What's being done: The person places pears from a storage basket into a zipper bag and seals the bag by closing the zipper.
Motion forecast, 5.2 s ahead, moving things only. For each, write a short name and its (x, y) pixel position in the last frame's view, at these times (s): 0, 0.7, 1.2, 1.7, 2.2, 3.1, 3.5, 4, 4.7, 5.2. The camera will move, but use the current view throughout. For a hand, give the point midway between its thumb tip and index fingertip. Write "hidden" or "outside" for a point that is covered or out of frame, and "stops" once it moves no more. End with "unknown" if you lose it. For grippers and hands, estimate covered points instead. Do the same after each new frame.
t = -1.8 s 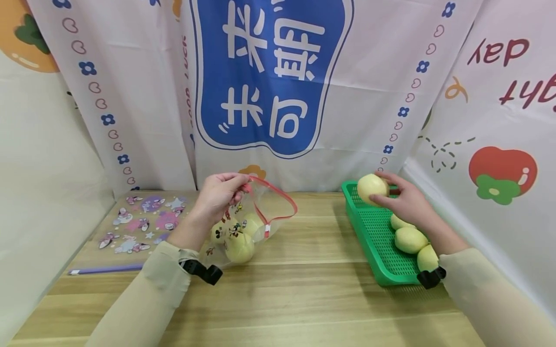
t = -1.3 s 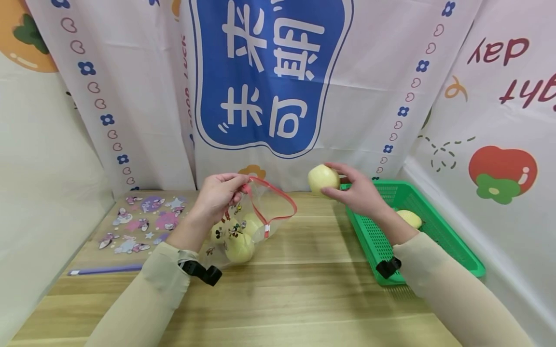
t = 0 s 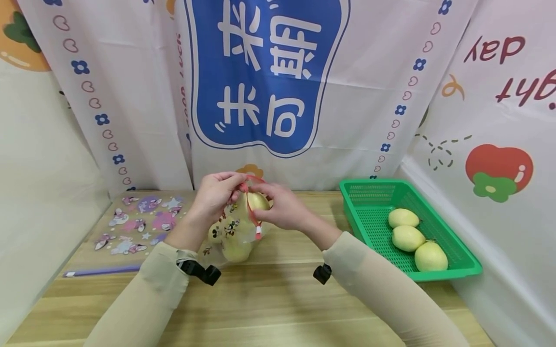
Mickey zipper bag with red seal: (236, 224) (240, 223) (240, 223) (241, 221) (268, 228) (277, 231) (278, 231) (281, 231) (276, 231) (274, 231)
yellow pear: (256, 204) (260, 227) (255, 231) (256, 225) (279, 217) hidden hidden hidden hidden hidden
left hand: (240, 178) (236, 176) (236, 177) (236, 179) (250, 188) (241, 203) (243, 202) (231, 196) (218, 200) (211, 203)
right hand: (243, 200) (258, 207) (253, 232) (267, 217) (290, 191) (295, 195) (300, 201) (315, 196) (317, 202) (317, 202)

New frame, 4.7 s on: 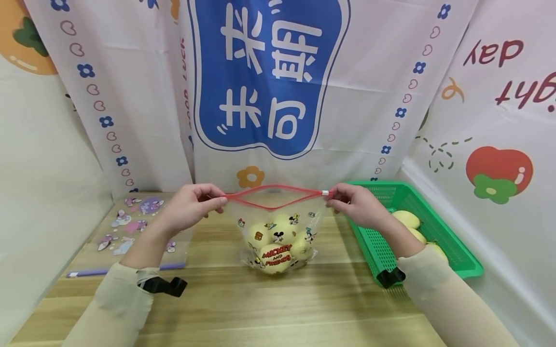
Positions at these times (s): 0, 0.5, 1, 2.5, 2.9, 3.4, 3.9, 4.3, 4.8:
left hand: (220, 201) (213, 204) (256, 191) (317, 198) (314, 199) (298, 201) (273, 199) (251, 198) (233, 199)

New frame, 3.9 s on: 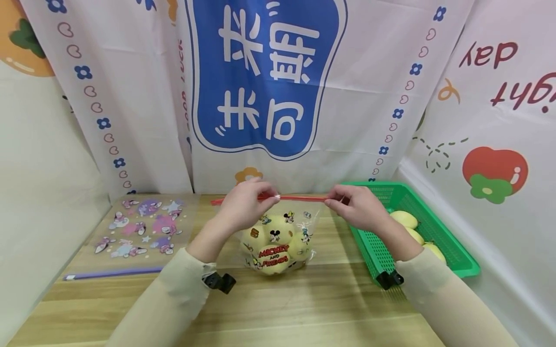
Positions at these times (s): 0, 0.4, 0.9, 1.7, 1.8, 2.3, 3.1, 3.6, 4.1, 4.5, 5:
Mickey zipper bag with red seal: (275, 235) (274, 234) (274, 233) (275, 234) (275, 234) (276, 234) (277, 233) (276, 232) (276, 223) (276, 207) (279, 194)
left hand: (271, 200) (250, 199) (231, 200) (217, 201) (216, 201) (215, 201) (219, 210) (218, 209) (216, 196) (220, 178) (227, 167)
right hand: (318, 204) (319, 205) (320, 204) (320, 204) (320, 204) (320, 205) (319, 205) (316, 208) (318, 195) (318, 181) (313, 168)

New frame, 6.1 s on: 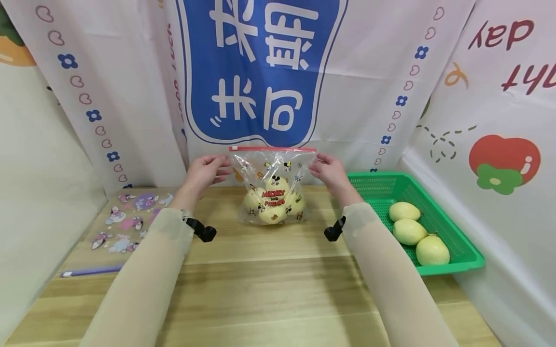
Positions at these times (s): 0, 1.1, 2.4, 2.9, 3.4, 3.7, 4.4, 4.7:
cartoon zipper bag with purple seal: (122, 227) (122, 227) (132, 229) (133, 230) (135, 243) (149, 247) (181, 277) (213, 283)
left hand: (219, 156) (161, 227) (141, 267) (144, 265) (167, 273) (186, 270) (230, 251) (247, 235)
right hand: (307, 160) (309, 188) (308, 195) (309, 195) (309, 196) (308, 197) stops

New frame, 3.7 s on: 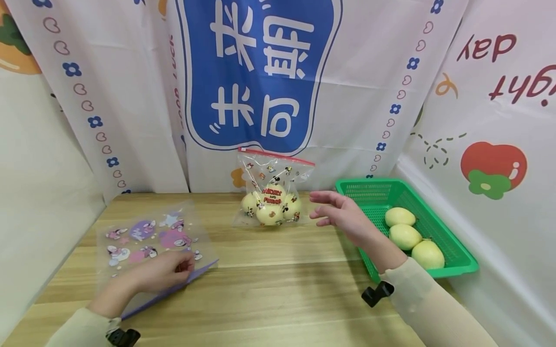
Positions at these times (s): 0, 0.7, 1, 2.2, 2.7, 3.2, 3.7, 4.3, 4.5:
cartoon zipper bag with purple seal: (152, 247) (183, 275) (213, 279) (257, 258) (249, 253) (251, 237) (260, 239) (256, 245) (255, 246)
left hand: (185, 274) (229, 255) (245, 239) (274, 208) (264, 209) (241, 195) (233, 201) (245, 201) (248, 202)
right hand: (305, 201) (305, 202) (302, 203) (273, 217) (277, 214) (291, 212) (298, 211) (289, 211) (289, 212)

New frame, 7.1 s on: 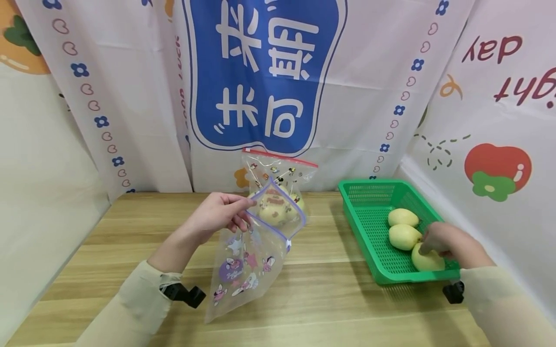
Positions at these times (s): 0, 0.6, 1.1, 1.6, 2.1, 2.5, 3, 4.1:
yellow pear: (429, 258) (426, 257) (426, 256) (423, 229) (405, 199) (374, 185) (328, 181) (276, 209)

